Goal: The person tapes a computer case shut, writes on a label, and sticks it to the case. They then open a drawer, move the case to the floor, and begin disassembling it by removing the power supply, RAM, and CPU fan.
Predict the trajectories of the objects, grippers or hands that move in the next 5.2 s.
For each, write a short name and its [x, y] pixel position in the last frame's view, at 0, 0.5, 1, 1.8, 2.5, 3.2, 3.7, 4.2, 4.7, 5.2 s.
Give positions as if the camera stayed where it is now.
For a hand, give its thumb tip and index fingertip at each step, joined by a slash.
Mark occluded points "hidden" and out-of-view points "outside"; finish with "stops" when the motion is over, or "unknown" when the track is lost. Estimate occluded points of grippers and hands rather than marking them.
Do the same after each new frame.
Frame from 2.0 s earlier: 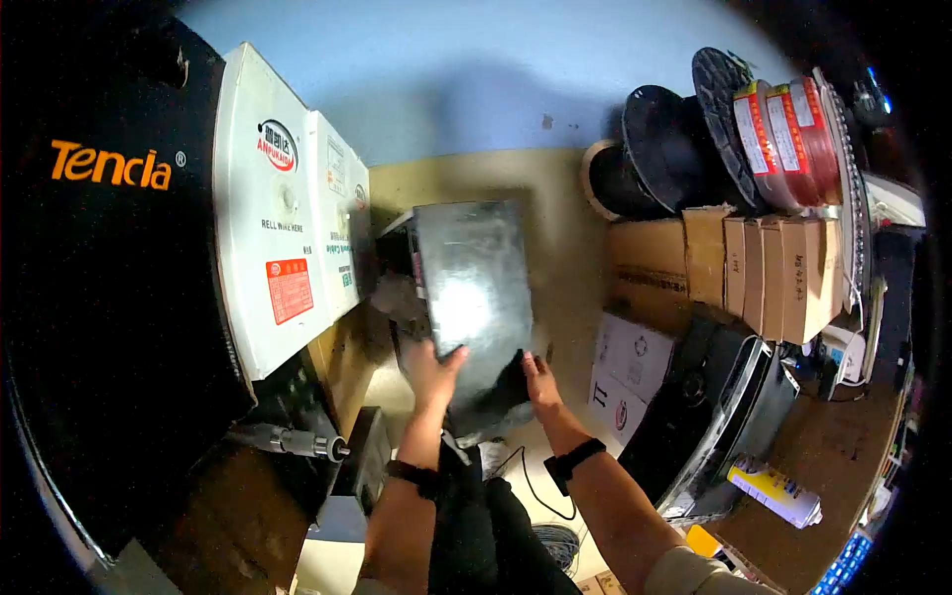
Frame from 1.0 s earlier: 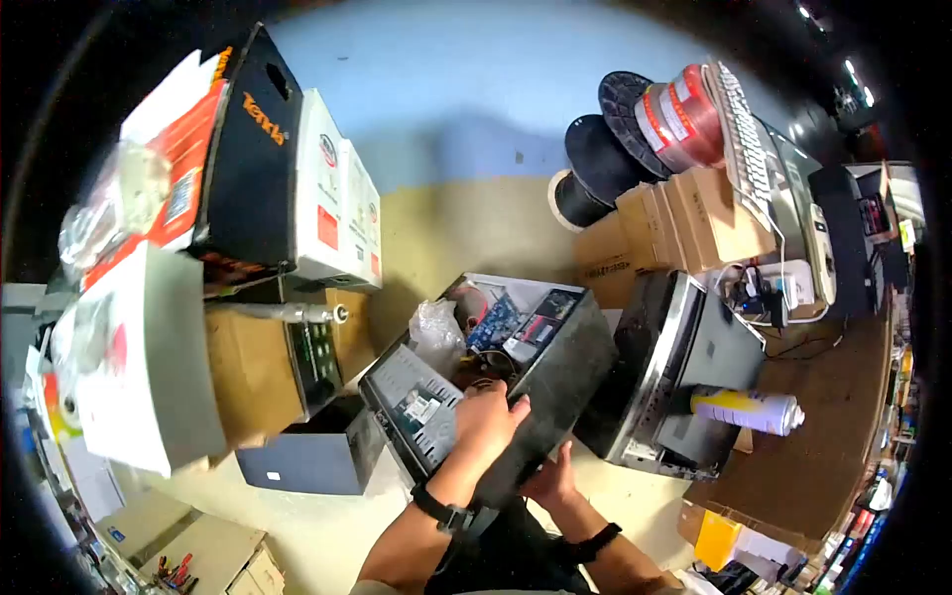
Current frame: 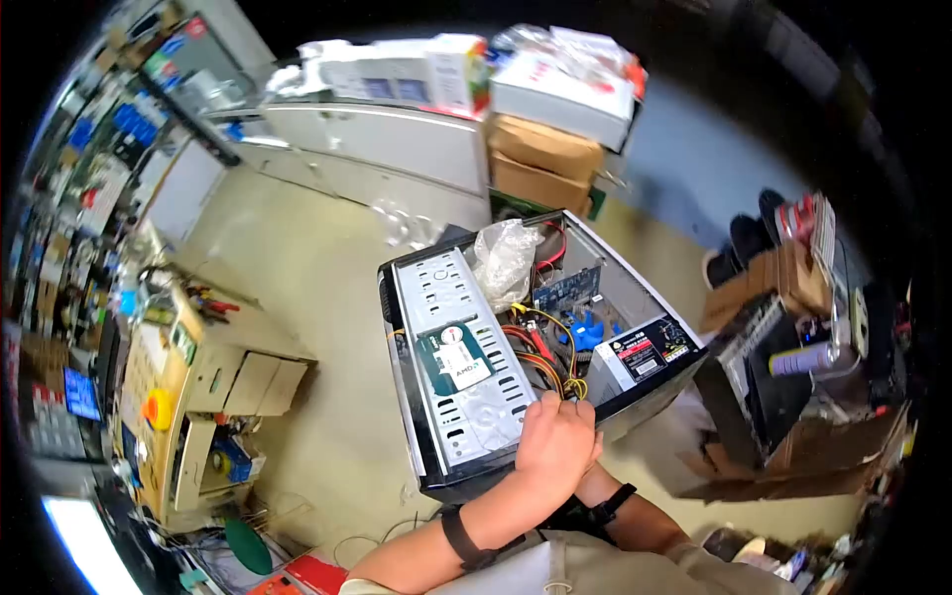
open black computer case: [528, 345] [477, 301] [210, 405] [123, 394] [135, 369] [135, 377] [141, 378] [154, 381] stops
orange tape dispenser with yellow tape: [158, 408] [158, 408] [158, 408] [158, 408] [158, 408] [176, 388] [206, 361] [208, 350] [215, 346] [215, 346]
left hand: [596, 437]/[577, 426] [649, 382]/[630, 379] [249, 424]/[229, 427] [102, 417]/[98, 422] [100, 376]/[98, 384] [115, 393]/[111, 398] [132, 401]/[125, 408] [149, 409]/[146, 412] [111, 437]/[110, 431] [148, 456]/[146, 450]

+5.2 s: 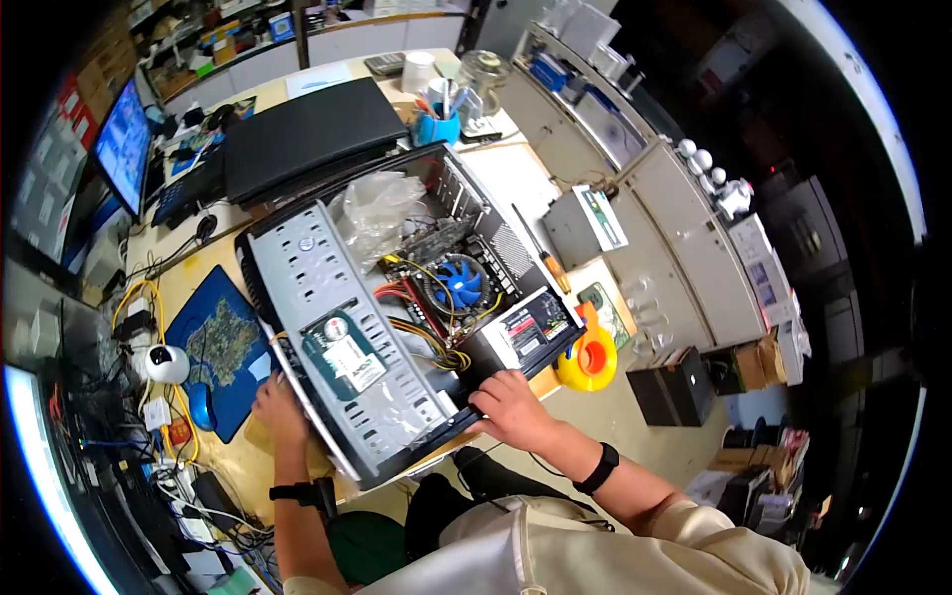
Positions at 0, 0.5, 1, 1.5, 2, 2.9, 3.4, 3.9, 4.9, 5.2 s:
left hand: [287, 390]/[280, 375] [293, 413]/[273, 394] [407, 432]/[391, 389] [402, 428]/[378, 386] [407, 416]/[373, 386] [413, 430]/[392, 399] [421, 418]/[414, 391] [453, 358]/[468, 335] [442, 346]/[443, 342] [431, 373]/[429, 368]
right hand: [472, 430]/[474, 403] [483, 409]/[485, 376] [532, 340]/[549, 284] [514, 348]/[515, 313] [507, 355]/[512, 299] [505, 355]/[512, 315] [519, 353]/[517, 323] [532, 333]/[526, 305] unknown

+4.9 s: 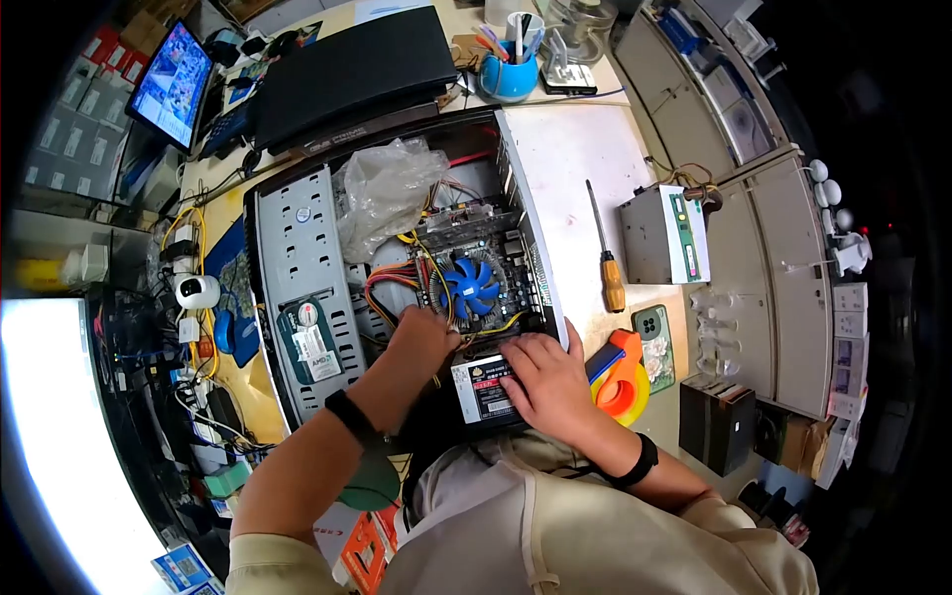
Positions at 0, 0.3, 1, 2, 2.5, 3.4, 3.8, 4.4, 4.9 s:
left hand: [436, 346]/[441, 339] [413, 371]/[415, 364] [409, 367]/[442, 346] [414, 360]/[442, 353] [418, 361]/[440, 353] [396, 281]/[416, 259] [400, 283]/[418, 257] [401, 286]/[416, 260] [408, 266]/[412, 263]

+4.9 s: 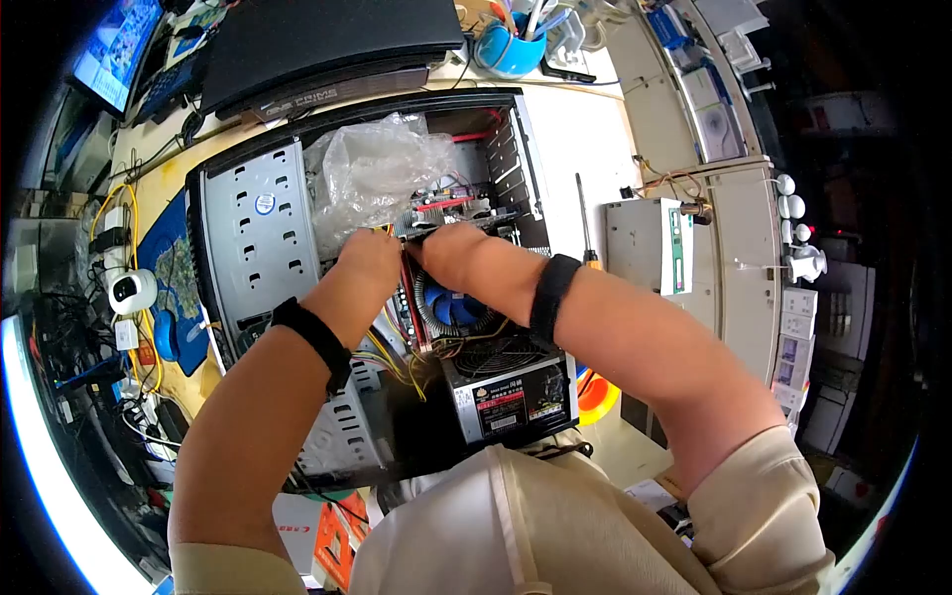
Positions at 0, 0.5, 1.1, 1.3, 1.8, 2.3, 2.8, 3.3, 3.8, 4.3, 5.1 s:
green RAM stick with white label: hidden hidden hidden hidden hidden [408, 299] [506, 348] [620, 457] [636, 480] [644, 474] [644, 464]
left hand: [387, 263]/[389, 258] [419, 263]/[393, 264] [410, 259]/[387, 262] [412, 259]/[388, 264] [412, 262]/[387, 266] [401, 264]/[379, 267] [481, 306]/[451, 320] [645, 425]/[606, 422] [692, 445]/[659, 435] [701, 436]/[670, 427] [693, 433]/[665, 430]
right hand: [431, 266]/[429, 264] [523, 323]/[495, 292] [532, 347]/[517, 317] [533, 347]/[518, 316] [533, 349]/[519, 317] [531, 350]/[518, 320] [531, 365]/[527, 324] [611, 474]/[609, 463] [614, 499]/[619, 489] [620, 492]/[621, 486] [621, 486]/[620, 482]

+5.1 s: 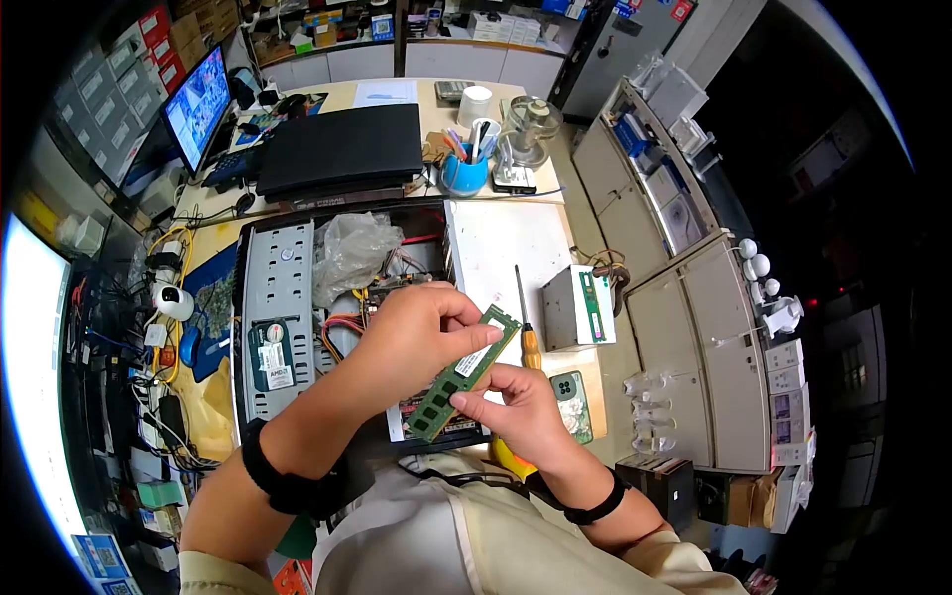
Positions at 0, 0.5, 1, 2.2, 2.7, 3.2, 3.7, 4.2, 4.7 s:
green RAM stick with white label: [464, 373] [468, 363] [466, 362] [468, 319] [376, 313] [392, 283] [386, 302] [394, 276] [366, 348]
left hand: [490, 338]/[468, 337] [465, 370]/[459, 349] [471, 346]/[459, 340] [442, 365]/[435, 373] [357, 351]/[344, 351] [388, 334]/[374, 337] [370, 351]/[369, 347] [360, 381]/[374, 367] [347, 404]/[361, 381]
right hand: [453, 399]/[459, 404] [461, 391]/[468, 394] [458, 387]/[468, 391] [473, 337]/[468, 349] [449, 283]/[450, 276] [397, 266]/[415, 236] [390, 286]/[404, 279] [403, 254]/[411, 256] [366, 328]/[377, 326]

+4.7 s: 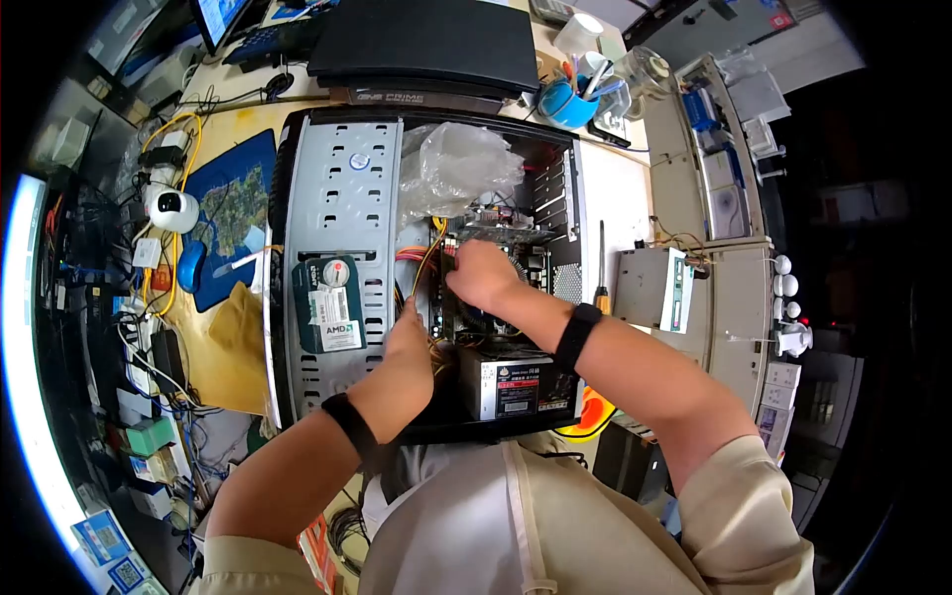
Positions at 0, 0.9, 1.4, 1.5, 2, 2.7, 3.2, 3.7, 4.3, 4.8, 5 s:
left hand: [411, 360]/[425, 330] [417, 369]/[443, 338] [426, 360]/[443, 328] [427, 364]/[445, 338] [418, 367]/[427, 349] [420, 372]/[433, 356] unknown

